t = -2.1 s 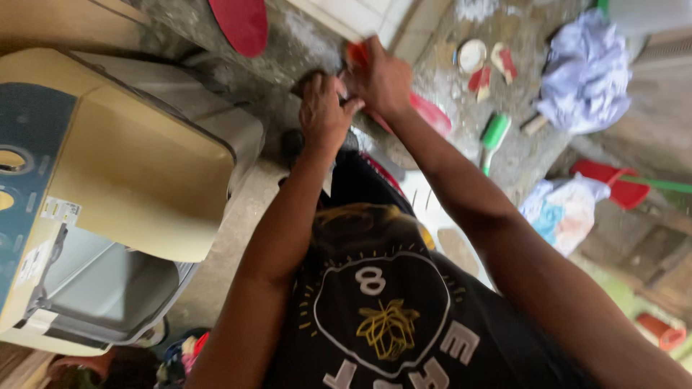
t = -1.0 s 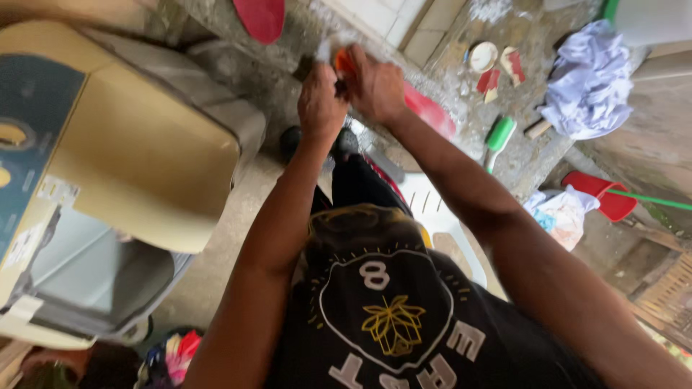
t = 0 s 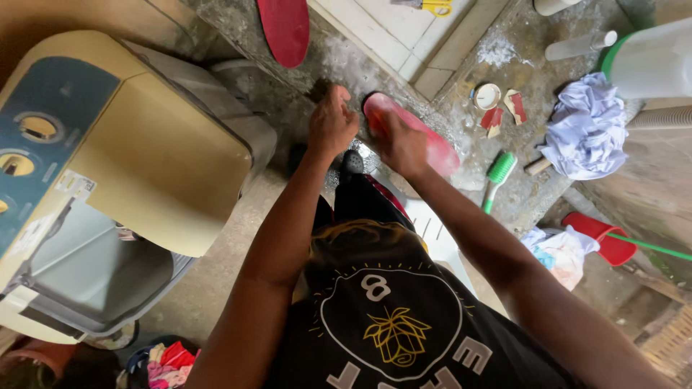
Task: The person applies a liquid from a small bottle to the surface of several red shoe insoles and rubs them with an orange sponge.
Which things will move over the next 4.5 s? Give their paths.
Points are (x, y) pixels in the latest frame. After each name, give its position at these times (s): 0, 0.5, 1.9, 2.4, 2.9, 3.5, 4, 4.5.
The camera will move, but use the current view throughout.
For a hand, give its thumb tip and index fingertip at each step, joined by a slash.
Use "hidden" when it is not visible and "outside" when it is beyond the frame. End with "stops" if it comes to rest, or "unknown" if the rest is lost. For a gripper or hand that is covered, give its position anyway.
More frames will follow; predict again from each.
orange scrub brush: (379, 122) (394, 132) (491, 177) (478, 187) (414, 135) (393, 120) (389, 115) (380, 49)
red shoe insole: (412, 132) (412, 132) (418, 140) (406, 124) (372, 109) (376, 108) (376, 101) (384, 119)
left hand: (353, 111)/(345, 95) (350, 110)/(345, 94) (393, 120)/(386, 96) (390, 112)/(381, 108) (370, 125)/(347, 127) (376, 121)/(355, 123) (375, 123)/(356, 123) (377, 120)/(355, 131)
right hand: (374, 134)/(383, 112) (388, 139)/(398, 121) (488, 167)/(496, 164) (483, 177)/(488, 174) (406, 144)/(422, 125) (377, 124)/(389, 96) (373, 119)/(382, 97) (368, 55)/(384, 42)

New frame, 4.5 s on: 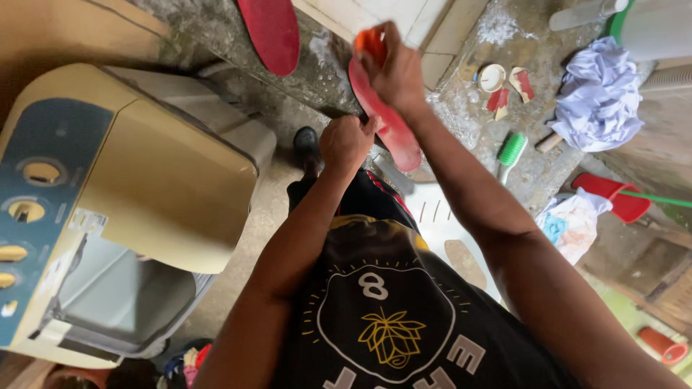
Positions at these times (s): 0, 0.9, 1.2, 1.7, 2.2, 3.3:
orange scrub brush: (371, 45) (365, 73) (418, 24) (393, 3) outside (363, 98)
red shoe insole: (386, 117) (390, 142) (391, 117) (381, 118) (358, 86) (352, 89)
left hand: (380, 120)/(358, 135) (382, 123)/(360, 136) (369, 107)/(354, 115) (346, 77)/(331, 83) (323, 78)/(300, 77) (323, 77)/(303, 78)
right hand: (359, 54)/(373, 37) (358, 81)/(372, 63) (411, 21)/(416, 11) unknown

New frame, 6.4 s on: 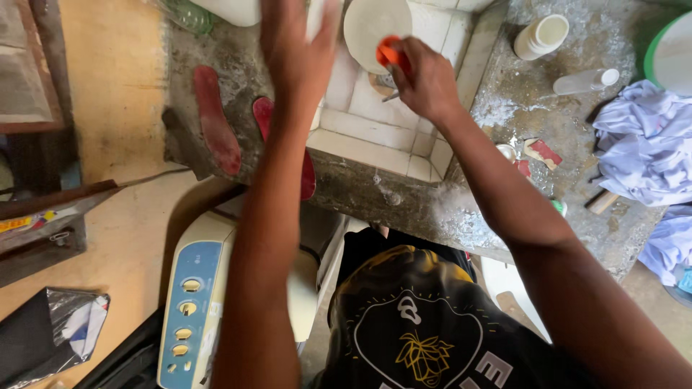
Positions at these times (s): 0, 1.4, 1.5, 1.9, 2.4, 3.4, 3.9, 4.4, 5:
orange scrub brush: (391, 54) (297, 178) (325, 197) (298, 189) (293, 174) (251, 132) (268, 165) (260, 177) (254, 168)
red shoe insole: (270, 135) (328, 164) (337, 160) (332, 163) (350, 168) (347, 164) (362, 175) (363, 180) (357, 177)
left hand: (294, 45)/(271, 20) (336, 203)/(337, 223) (338, 204)/(338, 222) (335, 200)/(339, 219) (336, 196)/(347, 222) (330, 199)/(347, 220) (356, 208)/(339, 190) (355, 211)/(339, 191) (341, 201)/(343, 199)
right hand: (393, 70)/(396, 54) (301, 190)/(296, 168) (319, 203)/(314, 183) (306, 198)/(294, 178) (294, 183)/(292, 166) (257, 147)/(263, 132) (277, 173)/(270, 155) (273, 188)/(265, 167) (264, 176)/(258, 158)

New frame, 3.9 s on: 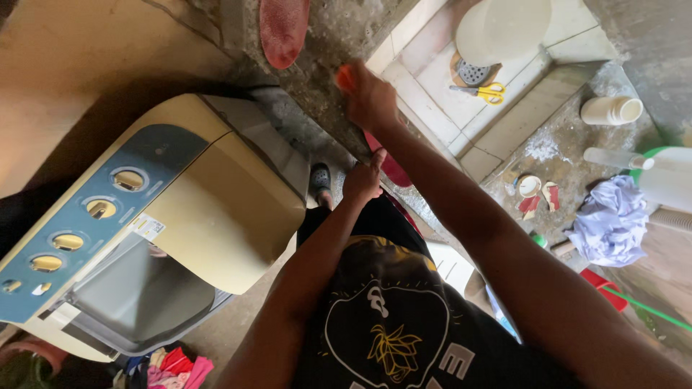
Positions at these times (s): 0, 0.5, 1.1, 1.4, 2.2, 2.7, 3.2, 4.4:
orange scrub brush: (347, 79) (329, 86) (332, 72) (372, 112) (336, 52) (327, 62) (326, 93) (362, 89)
red shoe insole: (383, 146) (380, 149) (376, 143) (371, 129) (370, 132) (369, 135) (378, 151) (394, 114)
left hand: (386, 173)/(377, 147) (380, 176)/(379, 149) (379, 158)/(371, 158) (376, 163)/(376, 151) (377, 162)/(369, 154) (380, 176)/(369, 148) (379, 192)/(377, 148) (349, 74)/(329, 65)
right hand: (348, 93)/(358, 71) (336, 105)/(342, 79) (336, 88)/(345, 64) (363, 115)/(378, 102) (335, 72)/(344, 52) (332, 78)/(337, 56) (327, 98)/(326, 78) (358, 105)/(376, 83)

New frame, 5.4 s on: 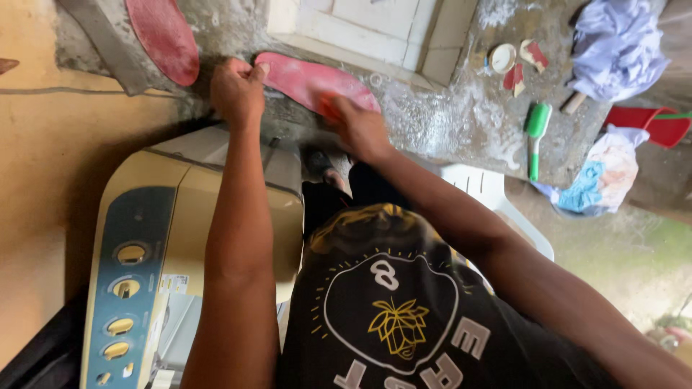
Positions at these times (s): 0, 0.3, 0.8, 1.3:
orange scrub brush: (329, 106) (338, 87) (381, 117) (364, 129)
red shoe insole: (317, 84) (312, 89) (325, 115) (321, 101)
left hand: (268, 66)/(252, 74) (268, 70)/(252, 79) (306, 102)/(286, 90) (323, 112)/(297, 81)
right hand: (345, 136)/(343, 103) (336, 104)/(342, 81) (372, 118)/(384, 100) (352, 137)/(358, 113)

